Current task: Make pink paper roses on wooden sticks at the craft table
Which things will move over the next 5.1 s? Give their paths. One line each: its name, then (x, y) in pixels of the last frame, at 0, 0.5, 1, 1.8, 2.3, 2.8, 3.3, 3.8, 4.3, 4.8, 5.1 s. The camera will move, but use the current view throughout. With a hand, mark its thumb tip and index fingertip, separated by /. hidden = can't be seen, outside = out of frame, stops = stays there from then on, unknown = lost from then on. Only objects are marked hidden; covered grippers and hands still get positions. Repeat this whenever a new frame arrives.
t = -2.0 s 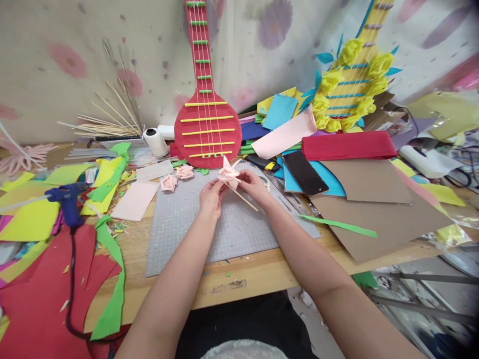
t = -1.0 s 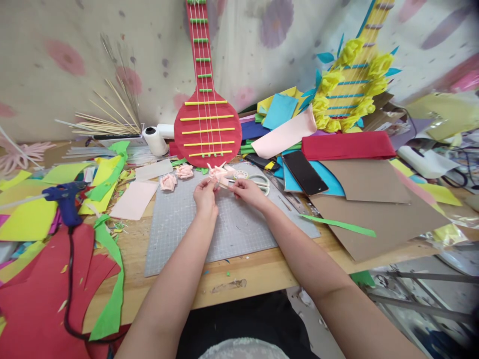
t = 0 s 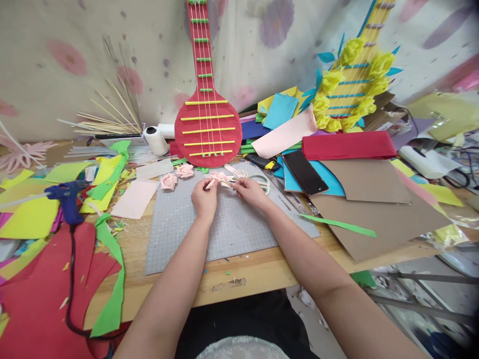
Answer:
pink paper rose: (218, 178) (220, 176) (222, 177) (222, 178) (223, 177) (218, 178) (216, 180) (213, 181) (213, 179) (205, 177) (216, 177)
thin wooden stick: (228, 183) (231, 183) (233, 181) (232, 179) (233, 177) (227, 182) (226, 185) (223, 187) (222, 187) (222, 191) (227, 179)
left hand: (216, 182)/(215, 181) (215, 182)/(214, 180) (217, 185)/(217, 182) (220, 182)/(218, 181) (217, 181)/(218, 183) (216, 183)/(215, 181) (214, 184)/(207, 178) (209, 185)/(200, 181) (209, 183)/(199, 180) (199, 182)/(190, 176) (207, 183)/(201, 174)
right hand: (231, 184)/(235, 190) (233, 185)/(239, 191) (237, 182)/(240, 190) (236, 181)/(238, 191) (235, 180)/(237, 192) (232, 184)/(235, 194) (228, 187)/(228, 192) (223, 189)/(221, 187) (222, 189)/(225, 192) (228, 195)/(231, 196) (225, 187)/(230, 186)

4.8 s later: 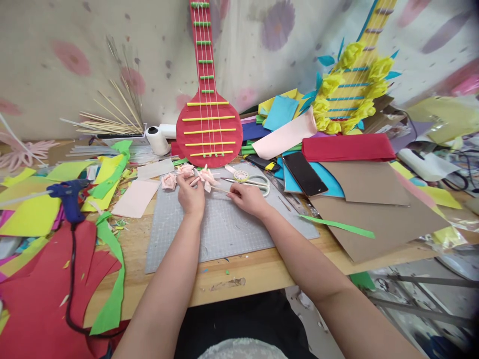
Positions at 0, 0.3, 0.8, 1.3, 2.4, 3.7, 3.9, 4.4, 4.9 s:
pink paper rose: (206, 177) (216, 178) (230, 173) (226, 174) (217, 175) (218, 172) (218, 172) (216, 173) (214, 175)
thin wooden stick: (222, 191) (227, 180) (236, 168) (230, 180) (226, 182) stops
left hand: (199, 182)/(191, 176) (208, 183)/(201, 174) (221, 179)/(222, 184) (220, 179)/(219, 180) (217, 180)/(215, 179) (218, 180)/(217, 177) (218, 180)/(216, 180) (216, 177)/(213, 179) (214, 175)/(211, 179)
right hand: (228, 195)/(231, 196) (226, 187)/(230, 186) (234, 179)/(236, 183) (227, 186)/(230, 190) (226, 185)/(229, 186) (227, 186)/(228, 193) (227, 186)/(227, 193) (226, 187)/(228, 191) (226, 187)/(229, 189)

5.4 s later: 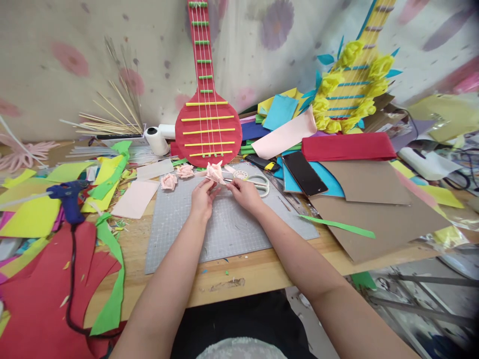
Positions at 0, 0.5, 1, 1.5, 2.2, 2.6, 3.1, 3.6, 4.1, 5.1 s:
left hand: (214, 179)/(213, 177) (213, 178)/(211, 178) (213, 178)/(212, 178) (212, 177)/(212, 179) (206, 177)/(205, 180) (204, 179)/(203, 182) (211, 180)/(208, 182) (210, 179)/(209, 181) (209, 179)/(208, 180) (214, 181)/(214, 182)

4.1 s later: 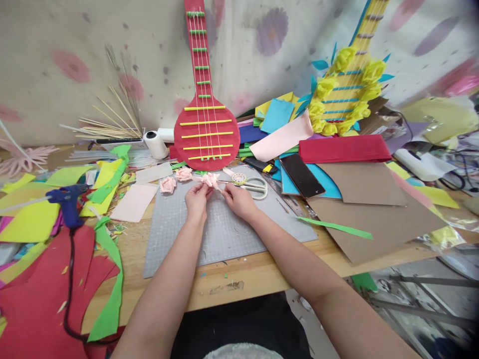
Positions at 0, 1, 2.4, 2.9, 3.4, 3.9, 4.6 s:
pink paper rose: (210, 181) (220, 181) (222, 180) (224, 179) (222, 177) (215, 176) (216, 177)
thin wooden stick: (219, 190) (227, 177) (218, 187) (217, 187) (229, 184) (225, 181) (226, 187)
left hand: (208, 182)/(207, 183) (213, 184)/(213, 185) (212, 183)/(206, 180) (217, 184)/(212, 185) (219, 186)/(213, 178) (212, 184)/(206, 178) (217, 187)/(207, 177)
right hand: (221, 192)/(224, 194) (228, 187)/(230, 191) (227, 194)/(224, 194) (228, 193)/(224, 192) (230, 188)/(227, 186) (226, 187)/(229, 186) (228, 189)/(228, 194)

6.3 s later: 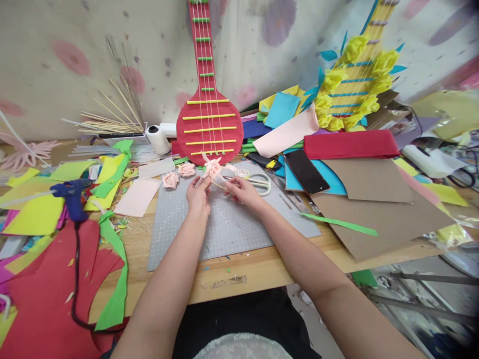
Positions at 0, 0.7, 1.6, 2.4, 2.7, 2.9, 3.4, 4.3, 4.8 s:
pink paper rose: (213, 169) (222, 172) (218, 174) (220, 174) (218, 174) (217, 174) (217, 174) (226, 174) (221, 174)
thin wooden stick: (223, 181) (239, 194) (227, 187) (228, 184) (227, 185) (225, 186) (226, 187) (238, 197) (233, 191)
left hand: (209, 177)/(200, 177) (217, 180)/(211, 177) (213, 177)/(207, 179) (212, 180)/(202, 179) (212, 179)/(198, 182) (212, 179)/(197, 183) (212, 179)/(197, 181) (220, 180)/(204, 180) (216, 178)/(199, 181)
right hand: (224, 183)/(227, 186) (230, 189)/(229, 174) (221, 192)/(224, 196) (224, 189)/(230, 192) (222, 189)/(227, 191) (222, 190)/(230, 191) (221, 188)/(228, 192) (227, 191)/(230, 174) (224, 192)/(229, 178)

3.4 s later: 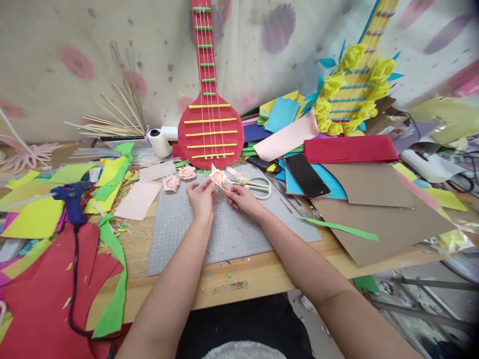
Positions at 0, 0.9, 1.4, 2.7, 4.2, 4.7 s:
pink paper rose: (218, 177) (227, 178) (222, 178) (215, 180) (237, 171) (233, 174)
thin wooden stick: (227, 190) (239, 201) (234, 195) (224, 191) (240, 170) (231, 174)
left hand: (213, 182)/(198, 184) (221, 183)/(205, 183) (217, 181)/(200, 185) (208, 182)/(194, 186) (231, 186)/(223, 187) (227, 186)/(214, 183)
right hand: (222, 191)/(229, 196) (229, 195)/(231, 178) (225, 195)/(230, 182) (223, 193)/(229, 197) (241, 179)/(246, 185) (235, 185)/(238, 188)

